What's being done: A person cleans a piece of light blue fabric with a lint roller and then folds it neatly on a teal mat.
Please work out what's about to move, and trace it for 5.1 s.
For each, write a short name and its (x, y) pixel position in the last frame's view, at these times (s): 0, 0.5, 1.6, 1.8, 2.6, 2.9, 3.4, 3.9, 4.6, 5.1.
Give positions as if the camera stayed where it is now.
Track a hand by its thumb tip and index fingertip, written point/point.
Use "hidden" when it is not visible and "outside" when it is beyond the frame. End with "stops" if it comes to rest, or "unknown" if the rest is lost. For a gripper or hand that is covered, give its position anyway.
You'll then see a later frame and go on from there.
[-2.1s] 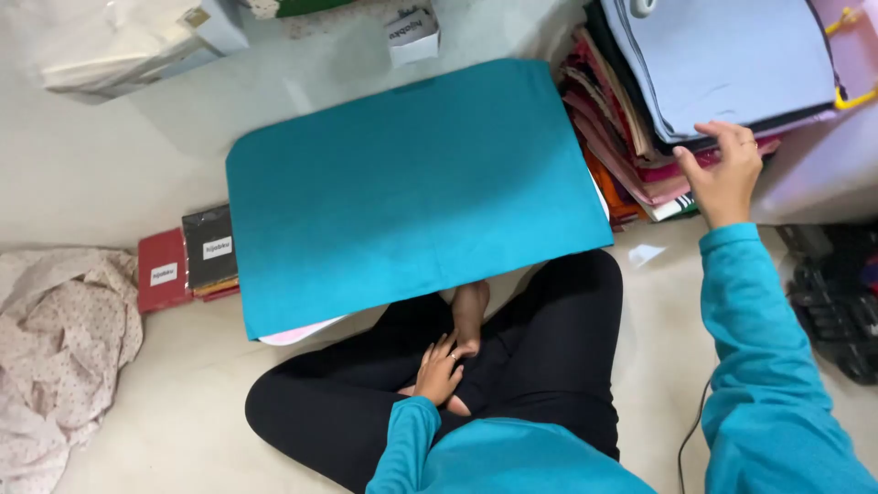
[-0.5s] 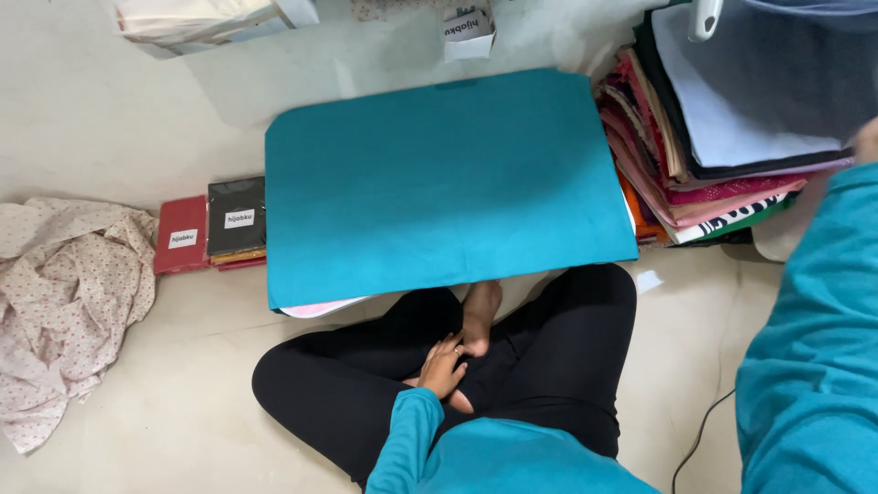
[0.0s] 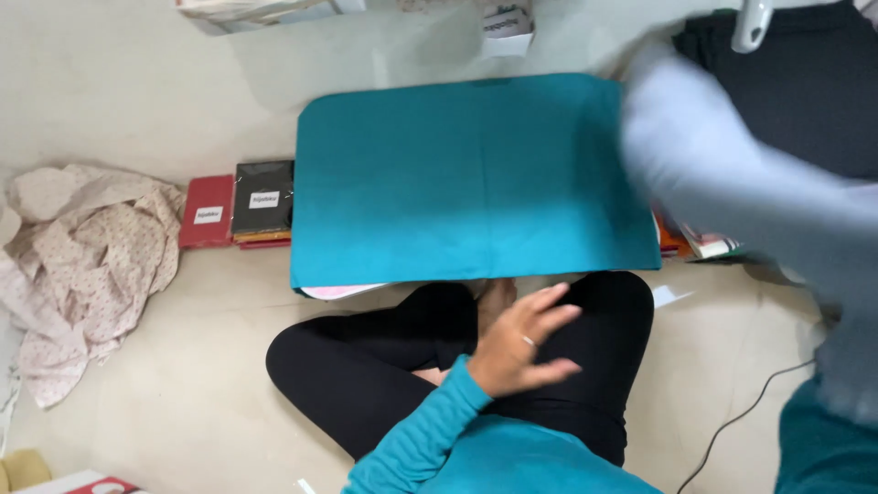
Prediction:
light blue fabric: hidden (691, 315) (491, 238) (485, 242) (497, 254) (494, 256) (495, 255) (488, 262) (487, 268) (626, 288)
left hand: (571, 364)/(574, 316) (527, 334)/(543, 307) (441, 290)/(433, 286) (436, 299)/(418, 292) (430, 294)/(429, 279) (443, 299)/(439, 281) (432, 301)/(433, 288) (348, 296)/(341, 271) (305, 296)/(298, 273) (296, 311)/(289, 285)

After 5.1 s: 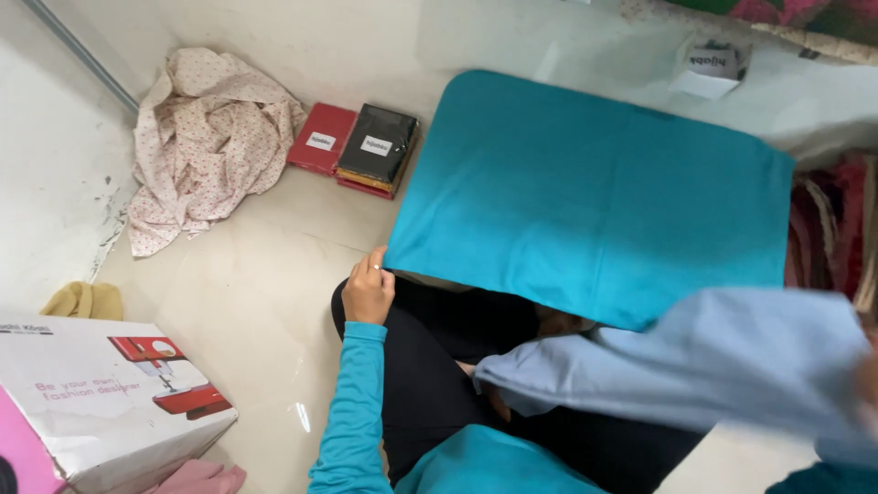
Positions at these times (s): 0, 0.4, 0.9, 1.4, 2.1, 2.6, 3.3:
light blue fabric: (700, 364) (593, 407) (593, 407) (593, 407) (592, 394) (547, 343) (523, 347)
teal cloth mat: (597, 199) (585, 199) (591, 207) (593, 208) (607, 214) stops
left hand: (376, 272)/(379, 245) (376, 273)/(369, 230) (370, 268)/(379, 233) (363, 271)/(375, 237) (549, 423)/(554, 403) (526, 282)/(542, 281) (510, 295)/(518, 282)
right hand: (827, 349)/(834, 358) (748, 324)/(761, 303) (782, 343)/(789, 349) (785, 353)/(790, 363) (615, 407)/(597, 392) (641, 269)/(626, 267) (588, 308)/(576, 302)

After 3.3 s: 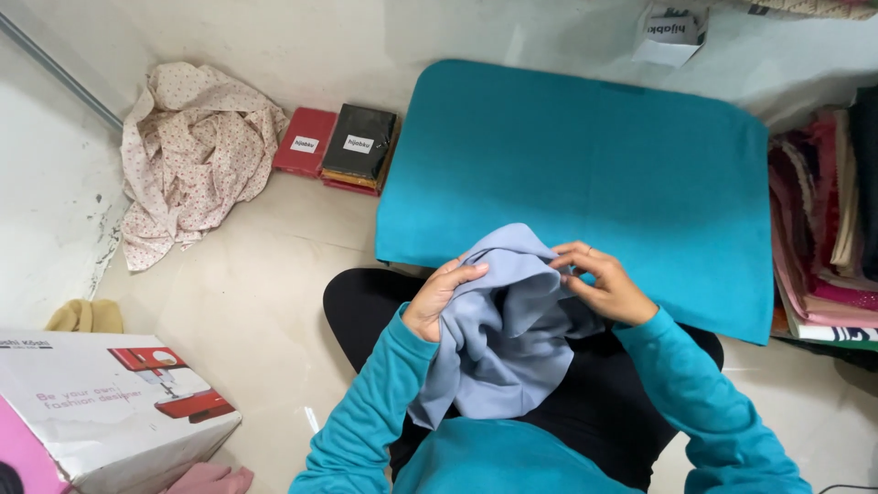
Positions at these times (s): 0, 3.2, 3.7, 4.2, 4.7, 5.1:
light blue fabric: (505, 322) hidden hidden (571, 225) (563, 240) (557, 205)

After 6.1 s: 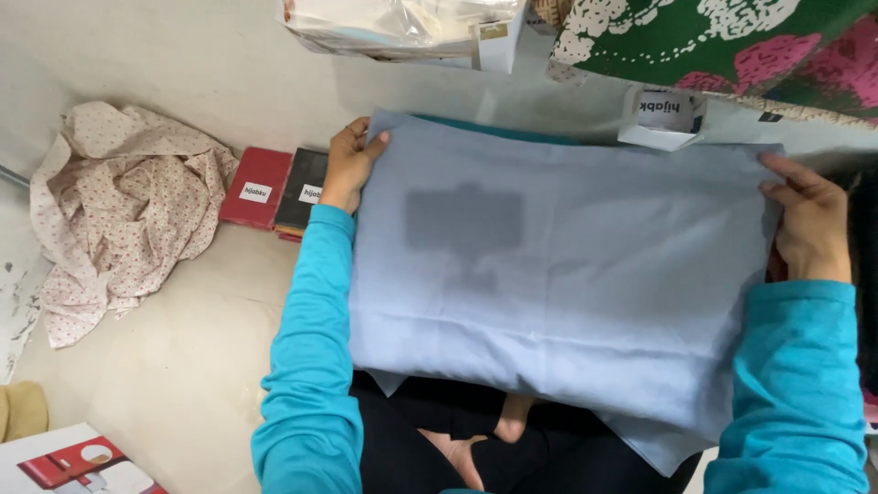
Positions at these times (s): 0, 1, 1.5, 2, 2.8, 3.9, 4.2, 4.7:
light blue fabric: (556, 268) (536, 277) stops
white lint roller with grey handle: hidden hidden hidden hidden (404, 188) (490, 285) (579, 304) (443, 145)
left hand: (384, 141)/(381, 124) (516, 222)/(512, 185) (513, 255)/(507, 213) (415, 278)/(397, 243) (406, 265)/(378, 236) (418, 280)/(390, 247) (428, 283)/(394, 247) (425, 280)/(391, 247)
right hand: (766, 193)/(765, 160) (668, 200)/(690, 171) unknown

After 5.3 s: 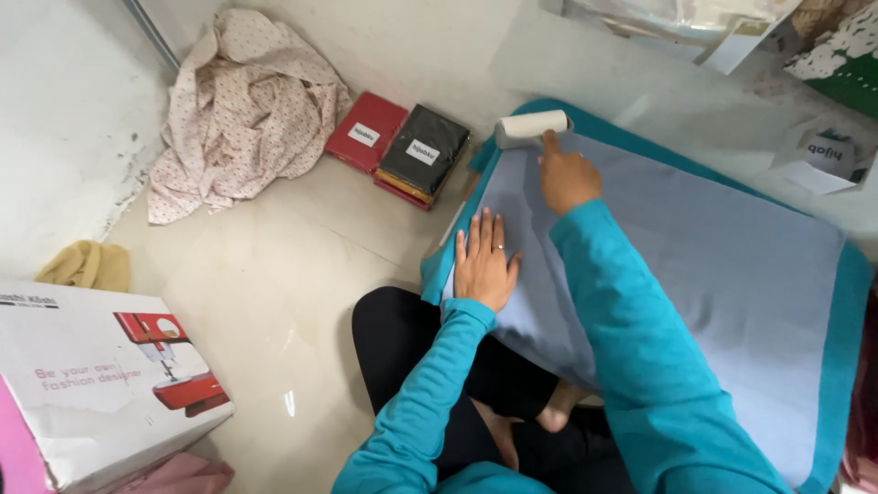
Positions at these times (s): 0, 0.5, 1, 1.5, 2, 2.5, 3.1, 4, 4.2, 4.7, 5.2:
white lint roller with grey handle: (536, 128) (591, 279) (619, 153) (653, 306) (691, 194) (736, 313) (754, 315) (826, 306) (786, 362) (518, 301) (595, 307)
left hand: (518, 257)/(497, 218) (518, 254)/(496, 217) (521, 257)/(504, 219) (518, 258)/(502, 218) (518, 258)/(502, 219) (515, 261)/(500, 221) (514, 260)/(499, 221) (481, 274)/(464, 236) (449, 298)/(433, 281) (439, 295)/(431, 298) (432, 294)/(423, 285)
right hand: (547, 158)/(553, 138) (608, 324)/(611, 289) (621, 182)/(634, 164) (660, 353)/(669, 324) (686, 229)/(698, 214) (734, 361)/(747, 332) (750, 367)/(766, 341) (859, 365)/(864, 329) (857, 423)/(845, 379) (574, 310)/(551, 289) (663, 337)/(630, 302)

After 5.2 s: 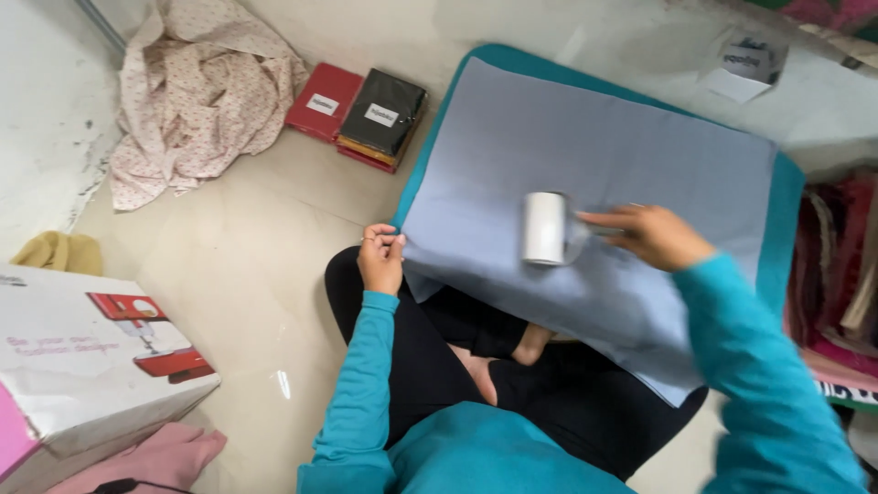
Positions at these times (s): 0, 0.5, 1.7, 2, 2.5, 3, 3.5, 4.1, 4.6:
white lint roller with grey handle: (550, 228) (720, 279) (492, 87) (498, 103) (597, 139) (632, 191) (749, 142) (739, 264) (765, 140)
left hand: (402, 240)/(392, 232) (411, 232)/(408, 219) (478, 212)/(450, 176) (477, 213)/(448, 177) (478, 214)/(443, 178) (476, 215)/(442, 178) (472, 215)/(439, 178) stops
right hand: (613, 246)/(580, 218) (794, 318)/(768, 278) (510, 116)/(510, 98) (516, 138)/(516, 118) (609, 173)/(610, 155) (639, 233)/(646, 210) (742, 178)/(753, 165) (735, 307)/(755, 282) (756, 175)/(768, 156)

